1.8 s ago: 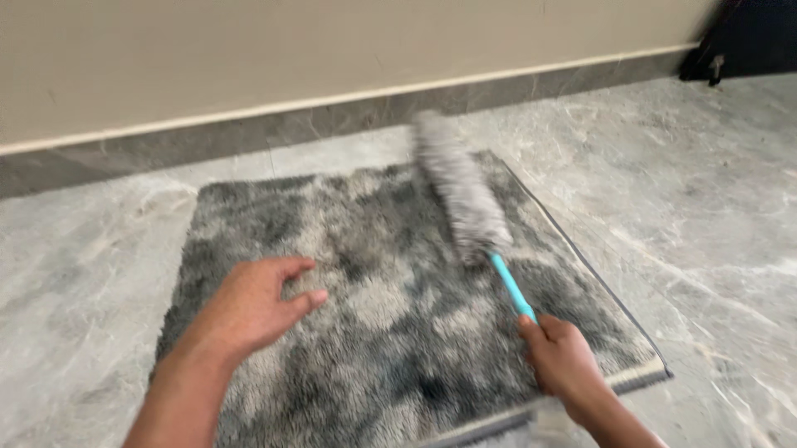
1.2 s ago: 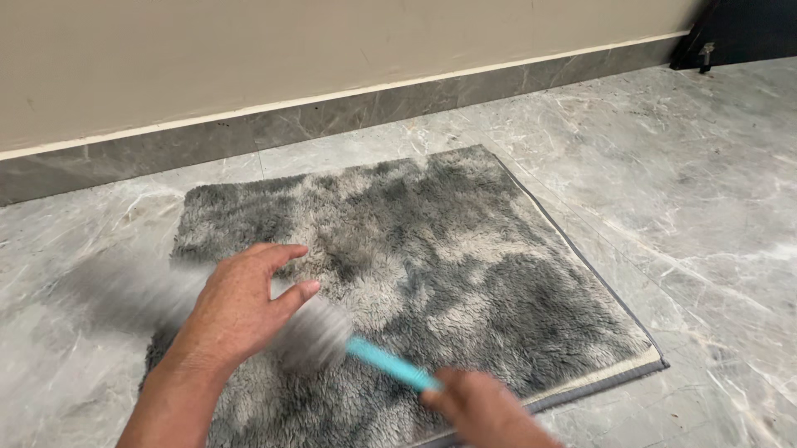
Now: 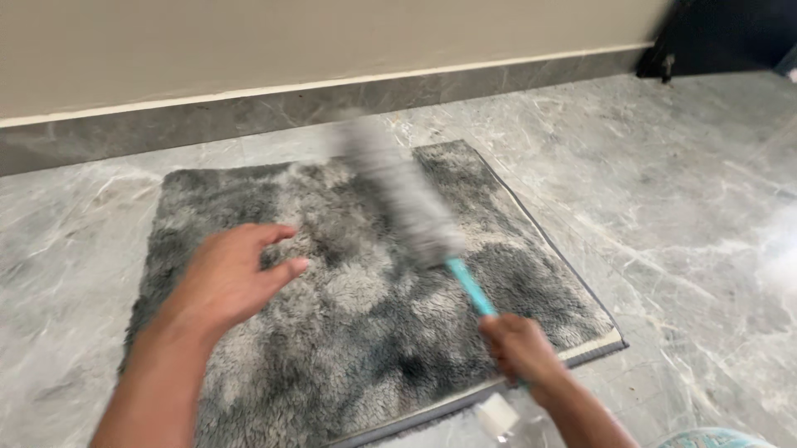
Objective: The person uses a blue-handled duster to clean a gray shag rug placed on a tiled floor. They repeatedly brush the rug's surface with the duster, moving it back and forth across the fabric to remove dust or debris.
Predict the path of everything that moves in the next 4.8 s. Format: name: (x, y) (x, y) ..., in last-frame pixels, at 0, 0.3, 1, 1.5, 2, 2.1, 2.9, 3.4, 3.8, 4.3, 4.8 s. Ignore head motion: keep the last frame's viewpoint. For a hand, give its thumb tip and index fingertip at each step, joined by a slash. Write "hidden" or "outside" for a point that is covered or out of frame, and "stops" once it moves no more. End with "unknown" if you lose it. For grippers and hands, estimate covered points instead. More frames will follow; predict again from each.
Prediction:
gray fluffy duster with blue handle: (426, 230) (546, 215) (123, 302) (560, 206) (285, 327) (303, 316) (329, 266) (422, 244) (463, 217) (280, 338) (529, 227)
left hand: (310, 266)/(295, 230) (298, 260)/(282, 229) (281, 252)/(266, 220) (298, 260)/(286, 230) (311, 266)/(294, 231) (304, 272)/(289, 242) (299, 278)/(282, 252) (295, 268)/(268, 216) (315, 274)/(293, 205) (313, 279)/(301, 221) (277, 250)/(263, 212)
right hand: (488, 325)/(482, 338) (542, 299)/(536, 315) (319, 399)/(334, 417) (573, 272)/(568, 291) (402, 410)/(419, 420) (415, 398)/(426, 406) (410, 394)/(417, 406) (472, 341)/(472, 354) (478, 337)/(481, 349) (389, 417)/(396, 417) (510, 307)/(509, 322)

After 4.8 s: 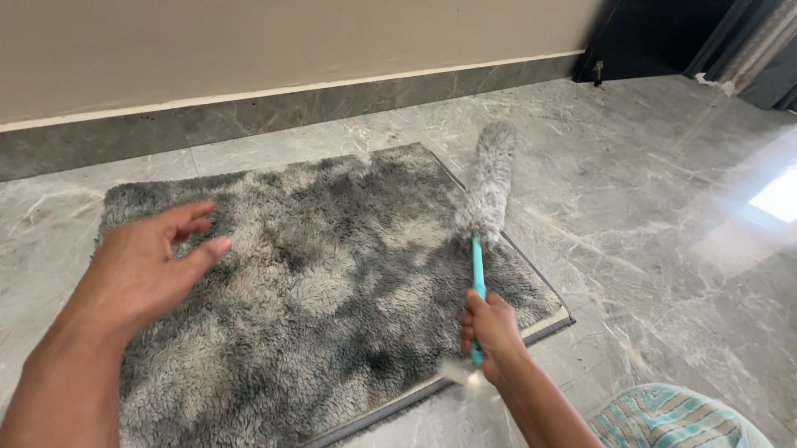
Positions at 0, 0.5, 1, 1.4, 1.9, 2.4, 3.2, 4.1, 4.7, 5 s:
gray fluffy duster with blue handle: (482, 214) (44, 283) (458, 199) (287, 149) (267, 242) (557, 210) (330, 251) (255, 375) (478, 190) (304, 287)
left hand: (225, 246)/(209, 207) (215, 233)/(196, 203) (214, 242)/(201, 210) (221, 243)/(208, 212) (217, 237)/(201, 204) (221, 246)/(209, 211) (216, 250)/(204, 214) (211, 260)/(201, 226) (237, 264)/(226, 229) (230, 253)/(225, 221)
right hand: (468, 292)/(468, 306) (221, 393)/(242, 385) (468, 270)/(469, 282) (322, 268)/(322, 274) (349, 333)/(355, 336) (535, 277)/(537, 293) (447, 302)/(461, 292) (405, 359)/(420, 349) (526, 264)/(536, 294) (449, 333)/(460, 334)

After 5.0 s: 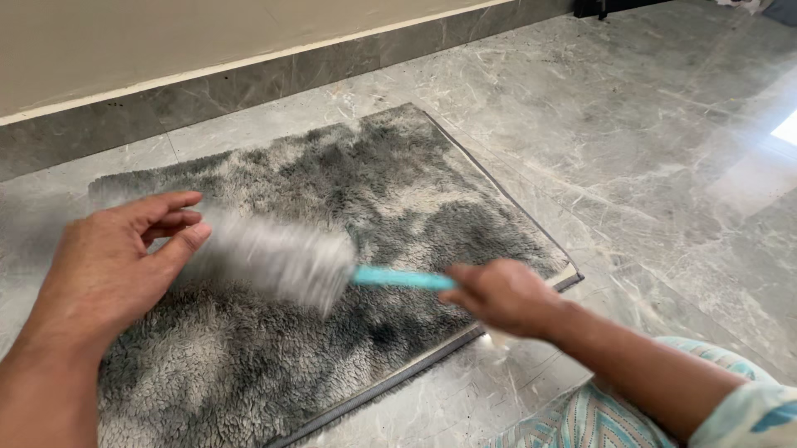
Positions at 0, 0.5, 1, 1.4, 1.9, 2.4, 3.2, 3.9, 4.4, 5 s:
gray fluffy duster with blue handle: (293, 263) (398, 187) (374, 155) (258, 349) (443, 170) (209, 233) (197, 160) (410, 258) (231, 173) (197, 209)
left hand: (204, 234)/(195, 201) (204, 241)/(192, 210) (207, 245)/(194, 219) (214, 247)/(202, 217) (215, 251)/(205, 220) (223, 256)/(204, 227) (248, 231)/(247, 215) (336, 294)/(341, 281) (208, 238)/(202, 226) (142, 260)/(147, 270)
right hand: (447, 296)/(460, 295) (493, 240)/(509, 252) (471, 245)/(475, 249) (403, 341)/(425, 329) (500, 240)/(513, 267) (269, 351)/(287, 376) (257, 291)/(265, 303) (380, 301)/(404, 267) (385, 301)/(401, 257) (387, 299)/(404, 255)

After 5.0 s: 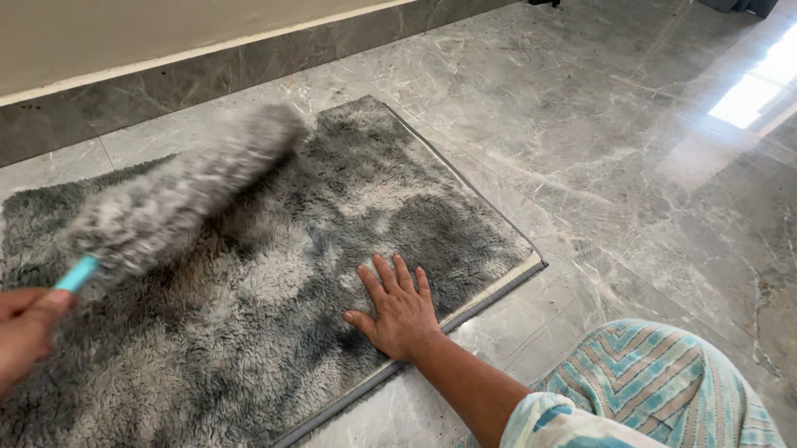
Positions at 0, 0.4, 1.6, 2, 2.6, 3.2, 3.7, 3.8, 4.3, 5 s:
gray fluffy duster with blue handle: (135, 227) (145, 119) (199, 442) (324, 212) (83, 431) (492, 195) (260, 256) (164, 313) (229, 257) (345, 208)
left hand: (68, 288)/(76, 298) (167, 217)/(182, 214) (135, 240)/(128, 218) (148, 244)/(135, 223) (148, 238)/(141, 211) (136, 237)/(124, 209) (141, 235)/(130, 205) (152, 238)/(145, 208) (148, 248)/(142, 218) (129, 236)/(116, 206)
right hand: (348, 314)/(364, 266) (227, 295)/(233, 275) (342, 422)/(367, 396) (414, 257)/(436, 257) outside/(241, 435) (491, 258)/(489, 280) (323, 337)/(348, 348) (246, 393)/(280, 391) (323, 312)/(349, 316) (362, 298)/(362, 316)

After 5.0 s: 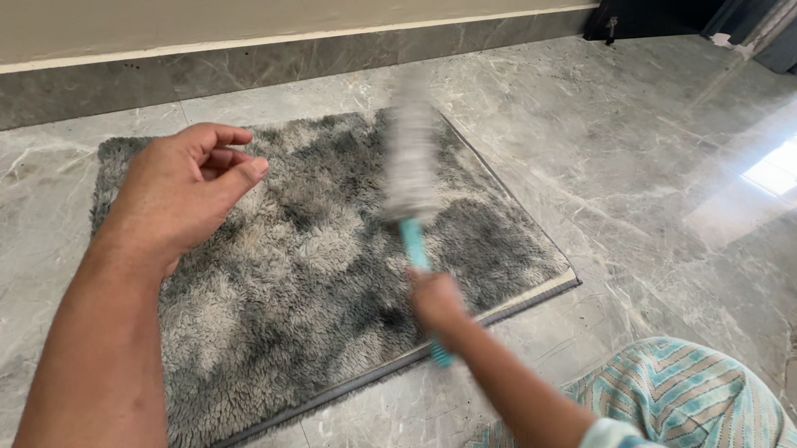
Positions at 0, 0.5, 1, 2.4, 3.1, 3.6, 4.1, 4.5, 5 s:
gray fluffy duster with blue handle: (410, 189) (229, 242) (566, 209) (496, 199) (447, 162) (257, 267) (479, 165) (389, 191) (302, 248)
left hand: (262, 169)/(249, 145) (263, 171)/(247, 146) (255, 170)/(238, 145) (261, 194)/(244, 172) (271, 221)/(254, 199) (244, 227)/(236, 197) (240, 229)/(228, 202) (241, 231)/(231, 205) (235, 235)/(228, 208)
right hand: (414, 273)/(410, 291) (298, 303)/(322, 323) (541, 259)/(530, 277) (474, 275)/(481, 293) (457, 245)/(470, 249) (374, 324)/(372, 305) (545, 232)/(554, 251) (449, 269)/(462, 295) (419, 288)/(435, 288)

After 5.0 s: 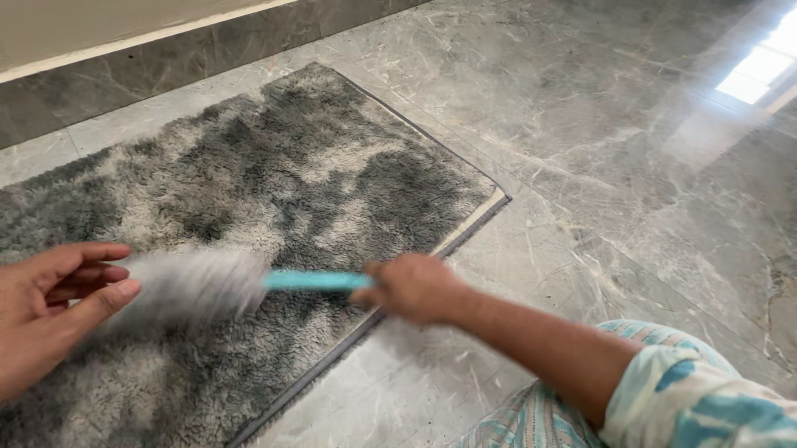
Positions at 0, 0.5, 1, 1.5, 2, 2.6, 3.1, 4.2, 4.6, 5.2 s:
gray fluffy duster with blue handle: (212, 284) (282, 201) (215, 268) (328, 150) (172, 333) (302, 174) (170, 350) (167, 320) (322, 166) (302, 200)
left hand: (128, 285)/(119, 254) (128, 283)/(113, 256) (128, 287)/(115, 259) (121, 291)/(108, 261) (118, 292)/(110, 262) (127, 288)/(109, 264) (127, 293)/(113, 269) (153, 282)/(139, 258) (142, 283)/(127, 257) (116, 279)/(108, 243)
right hand: (356, 299)/(379, 292) (373, 284)/(389, 302) (358, 289)/(380, 279) (396, 236)/(409, 257) (340, 321)/(365, 308) (384, 258)/(402, 278) (338, 340)/(365, 329) (322, 371)/(345, 361) (413, 243)/(420, 253) (342, 291)/(352, 300)

